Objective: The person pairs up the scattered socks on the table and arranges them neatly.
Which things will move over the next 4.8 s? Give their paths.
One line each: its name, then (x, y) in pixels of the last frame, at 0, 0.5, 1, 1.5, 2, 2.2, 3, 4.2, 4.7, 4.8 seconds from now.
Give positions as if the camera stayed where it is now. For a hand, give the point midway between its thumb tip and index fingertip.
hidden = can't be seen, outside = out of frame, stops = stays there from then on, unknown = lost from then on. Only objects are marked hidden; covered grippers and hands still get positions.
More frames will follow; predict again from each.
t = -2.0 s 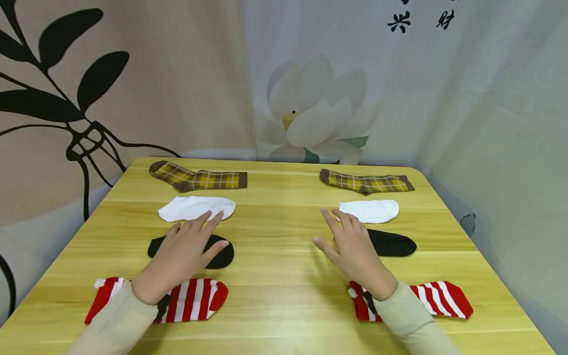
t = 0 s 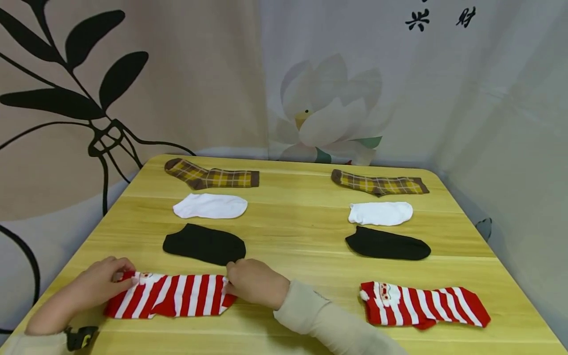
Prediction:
red and white striped Santa sock: (170, 295) (170, 295) (171, 295) (185, 291) (217, 287) (227, 287) (268, 286) (297, 294) stops
left hand: (133, 278) (130, 278) (131, 275) (139, 273) (167, 271) (177, 269) (215, 269) (246, 278) stops
right hand: (225, 285) (223, 287) (229, 295) (243, 288) (271, 281) (280, 282) (316, 279) (338, 288) stops

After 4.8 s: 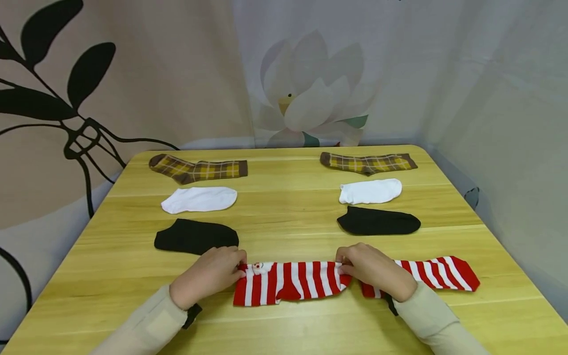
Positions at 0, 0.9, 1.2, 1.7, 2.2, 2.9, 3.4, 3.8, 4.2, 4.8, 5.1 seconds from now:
red and white striped Santa sock: (291, 281) (291, 281) (259, 272) stops
left hand: (239, 271) (240, 271) (248, 263) (278, 254) (307, 257) (339, 260) (355, 263) (351, 270) (353, 272) stops
right hand: (333, 269) (334, 269) (333, 265) (351, 256) (377, 254) (429, 250) (444, 251) (446, 257) (447, 261) stops

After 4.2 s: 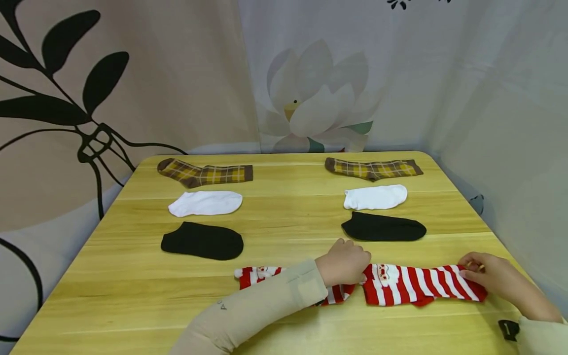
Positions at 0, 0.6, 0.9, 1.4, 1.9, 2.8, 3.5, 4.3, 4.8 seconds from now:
red and white striped Santa sock: (424, 284) (423, 285) (424, 286) (425, 288) (423, 283) (391, 267) (350, 271) (312, 282) (300, 288)
left hand: (357, 277) (359, 275) (360, 276) (368, 278) (374, 274) (332, 259) (285, 259) (251, 269) (240, 277)
right hand: (454, 268) (456, 271) (456, 271) (456, 272) (458, 267) (435, 253) (396, 256) (360, 264) (349, 273)

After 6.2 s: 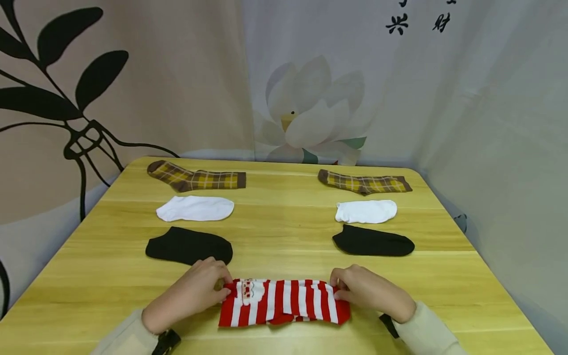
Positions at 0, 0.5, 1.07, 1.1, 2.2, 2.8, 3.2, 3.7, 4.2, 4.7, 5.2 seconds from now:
left hand: (225, 291) (228, 286) (226, 292) (226, 292) (172, 234) (154, 224) (152, 231) (155, 236) (155, 240) stops
right hand: (328, 293) (328, 294) (328, 296) (328, 296) (285, 251) (246, 235) (232, 237) (221, 248) stops

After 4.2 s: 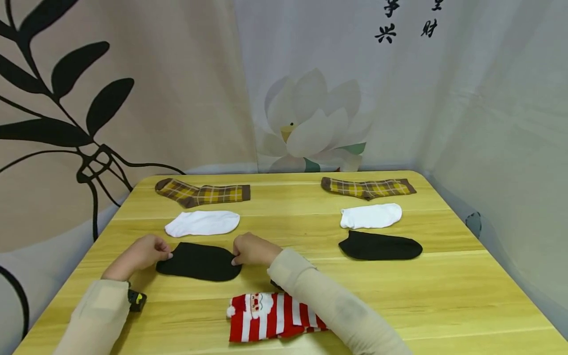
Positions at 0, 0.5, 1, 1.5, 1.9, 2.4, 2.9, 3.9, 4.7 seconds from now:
black ankle sock: (200, 261) (200, 260) (199, 263) (199, 259) (206, 256) (232, 256) (267, 253) (292, 260) (291, 261)
left hand: (164, 255) (165, 254) (161, 254) (161, 252) (166, 249) (191, 249) (223, 245) (254, 256) (252, 261)
right hand: (232, 260) (229, 261) (232, 261) (234, 259) (242, 252) (270, 252) (301, 249) (317, 254) (318, 253)

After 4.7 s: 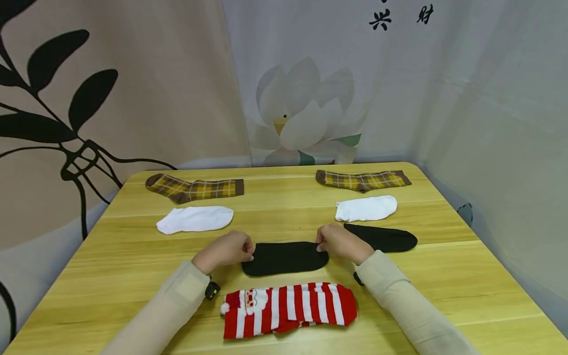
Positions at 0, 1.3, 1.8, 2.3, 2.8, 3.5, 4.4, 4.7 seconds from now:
black ankle sock: (285, 257) (285, 258) (268, 256) stops
left hand: (246, 258) (247, 257) (252, 243) (299, 231) (321, 231) (336, 238) stops
right hand: (312, 248) (311, 248) (321, 238) (348, 235) (377, 233) (399, 230) (399, 240) (400, 241)

